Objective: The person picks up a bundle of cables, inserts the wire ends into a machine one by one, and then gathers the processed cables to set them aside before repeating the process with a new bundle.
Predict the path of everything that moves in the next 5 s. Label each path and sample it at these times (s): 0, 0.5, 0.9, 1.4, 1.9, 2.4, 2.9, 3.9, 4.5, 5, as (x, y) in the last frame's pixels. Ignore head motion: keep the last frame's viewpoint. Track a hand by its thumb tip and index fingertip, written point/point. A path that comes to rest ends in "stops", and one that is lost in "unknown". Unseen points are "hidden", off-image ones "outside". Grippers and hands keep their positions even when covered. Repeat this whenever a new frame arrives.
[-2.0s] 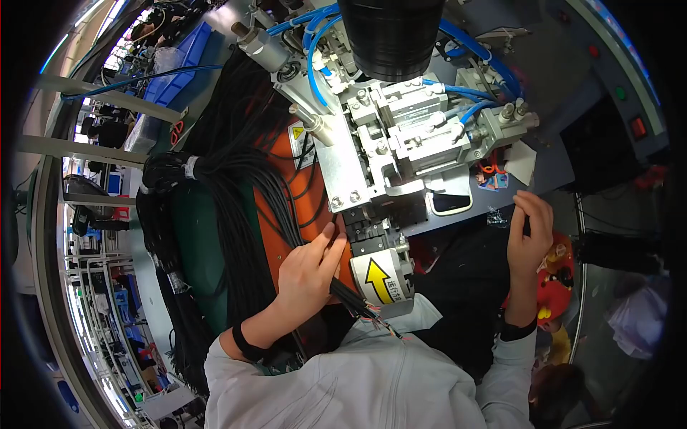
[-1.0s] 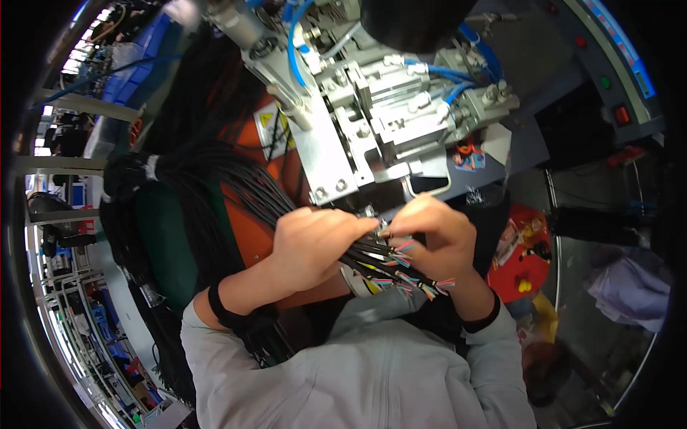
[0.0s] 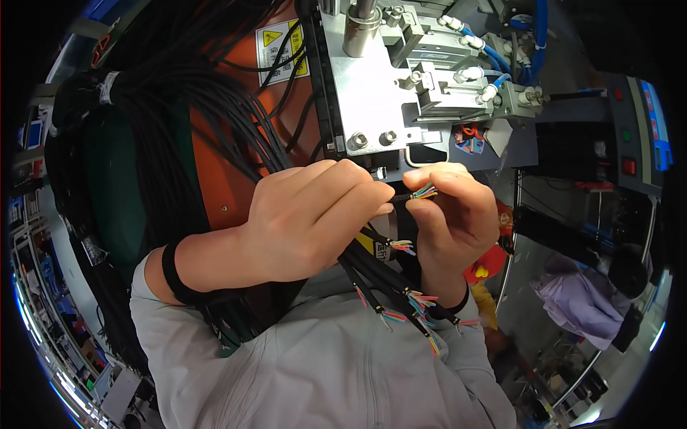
bundle of black cables: (258, 134) (259, 134) (263, 139) (264, 150) (265, 151) (263, 139) (259, 141) (265, 140) (260, 155) (263, 150)
left hand: (381, 206)/(376, 186) (364, 212)/(375, 191) (359, 213)/(367, 196) (353, 205)/(379, 183) (356, 203)/(375, 176) (354, 198)/(353, 194) (365, 213)/(383, 187) (365, 205)/(370, 189) (355, 205)/(376, 178) (354, 201)/(362, 191)
right hand: (393, 206)/(428, 174) (391, 203)/(407, 185) (402, 183)/(416, 181) (402, 172)/(407, 175) (393, 173)/(400, 175) (391, 165)/(396, 160) (393, 225)/(403, 215) (397, 193)/(407, 186) (394, 173)/(400, 177) (390, 173)/(395, 176)

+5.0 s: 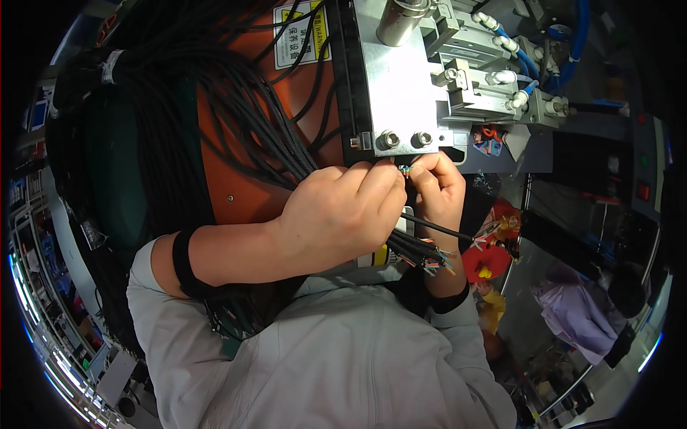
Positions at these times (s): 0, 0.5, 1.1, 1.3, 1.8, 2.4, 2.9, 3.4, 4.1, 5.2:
bundle of black cables: (275, 137) (265, 139) (271, 123) (271, 123) (271, 126) (269, 134) (265, 140) (265, 137) (272, 126) (269, 122)
left hand: (370, 199)/(380, 189) (347, 195)/(347, 195) (392, 214)/(394, 195) (398, 209)/(397, 193) (386, 216)/(397, 191) (373, 212)/(407, 184) (371, 198)/(375, 186) (366, 202)/(370, 192) (366, 192)/(372, 185) (399, 211)/(394, 195)
right hand: (409, 171)/(413, 174) (428, 200)/(431, 191) (404, 208)/(422, 195) (420, 203)/(440, 195) (421, 191)/(445, 191) (424, 180)/(431, 182) (411, 171)/(417, 175) (408, 174)/(415, 177) (414, 166)/(416, 165) (414, 202)/(431, 196)

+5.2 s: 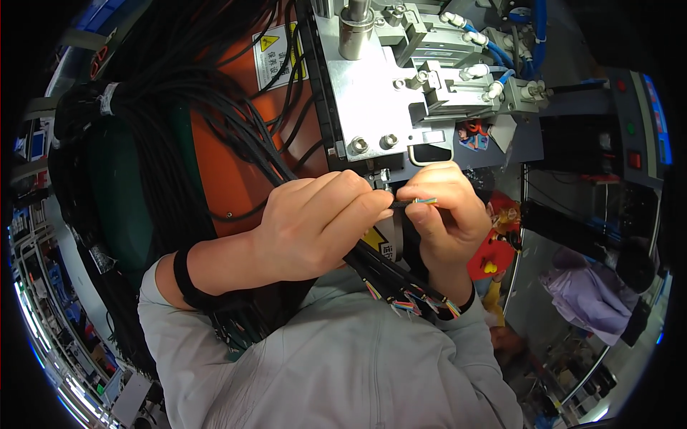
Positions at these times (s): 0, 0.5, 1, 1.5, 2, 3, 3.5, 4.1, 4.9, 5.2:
bundle of black cables: (255, 142) (258, 144) (258, 154) (261, 155) (259, 153) (262, 156) (261, 157) (259, 153) (260, 138) (254, 134)
left hand: (383, 210)/(376, 196) (368, 215)/(380, 184) (360, 211)/(394, 189) (362, 210)/(398, 193) (366, 214)/(386, 184) (365, 215)/(391, 185) (355, 210)/(380, 181) (356, 201)/(379, 175) (360, 195)/(349, 187) (384, 225)/(377, 202)
right hand: (397, 201)/(411, 193) (403, 189)/(422, 189) (406, 183)/(416, 183) (408, 193)/(418, 190) (405, 194)/(417, 186) (406, 185)/(418, 186) (402, 173)/(406, 176) (396, 172)/(401, 175) (407, 221)/(411, 210) (391, 254)/(392, 251)

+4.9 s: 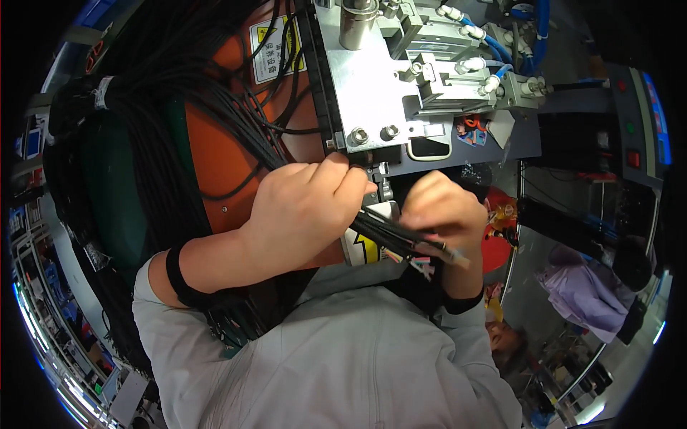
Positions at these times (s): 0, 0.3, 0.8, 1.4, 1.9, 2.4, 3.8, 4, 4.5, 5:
left hand: (357, 189)/(347, 181) (382, 220)/(375, 196) (378, 216)/(384, 197) (376, 208)/(371, 199) (358, 211)/(376, 188) (362, 211)/(378, 190) (339, 198)/(343, 185) (350, 200)/(359, 177) (375, 223)/(388, 182) (369, 219)/(385, 189)
right hand: (405, 215)/(409, 204) (389, 249)/(391, 246) (410, 214)/(423, 194) (396, 199)/(409, 190) (399, 189)/(414, 189) (403, 176)/(410, 177) (405, 187)/(412, 179) (424, 236)/(430, 227) (413, 247)/(432, 219) (398, 215)/(417, 199)

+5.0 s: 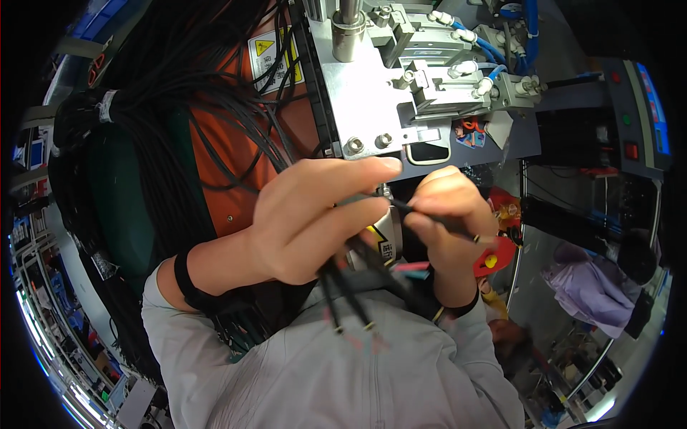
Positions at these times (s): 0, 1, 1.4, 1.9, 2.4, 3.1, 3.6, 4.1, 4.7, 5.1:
bundle of black cables: (255, 137) (259, 138) (257, 142) (261, 143) (260, 144) (261, 147) (264, 151) (266, 148) (260, 153) (256, 139)
left hand: (368, 224)/(381, 195) (383, 221)/(370, 210) (361, 224)/(363, 217) (371, 214)/(380, 197) (374, 209)/(365, 200) (361, 206)/(378, 184) (356, 205)/(376, 180) (360, 198)/(371, 184) (344, 202)/(345, 198) (382, 211)/(381, 191)
right hand: (397, 219)/(414, 203) (394, 199)/(411, 181) (392, 200)/(410, 195) (398, 204)/(417, 192) (390, 196)/(408, 189) (402, 194)/(411, 186) (397, 176)/(401, 175) (394, 172)/(398, 174) (396, 169)/(402, 165) (400, 215)/(410, 205)

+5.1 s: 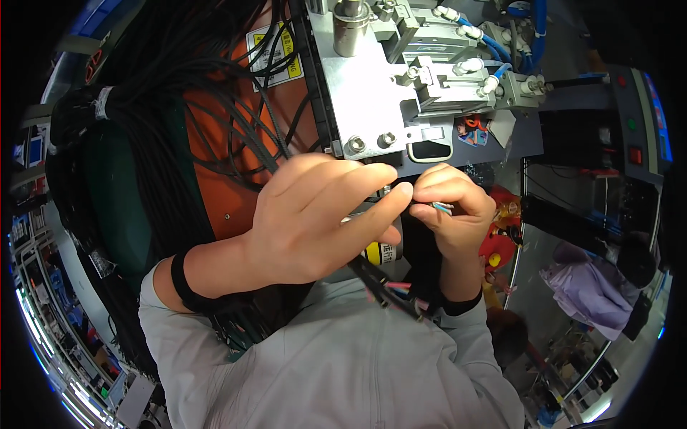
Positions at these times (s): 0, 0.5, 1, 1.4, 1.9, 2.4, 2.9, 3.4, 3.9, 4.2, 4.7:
bundle of black cables: (253, 135) (255, 139) (258, 139) (262, 145) (265, 148) (268, 146) (267, 148) (258, 136) (251, 136) (251, 125) (258, 144)
left hand: (384, 211)/(384, 191) (377, 207)/(375, 192) (369, 205)/(367, 196) (367, 211)/(388, 187) (365, 212)/(397, 191) (359, 208)/(388, 181) (357, 202)/(378, 175) (358, 194)/(356, 192) (352, 204)/(353, 190) (375, 217)/(392, 190) (371, 210)/(372, 195)
right hand: (402, 216)/(413, 206) (389, 202)/(405, 191) (397, 187)/(414, 193) (409, 194)/(419, 192) (407, 190)/(410, 185) (403, 174)/(410, 173) (397, 171)/(402, 174) (395, 162)/(398, 158) (390, 224)/(398, 218) (423, 207)/(438, 197) (395, 198)/(418, 186)

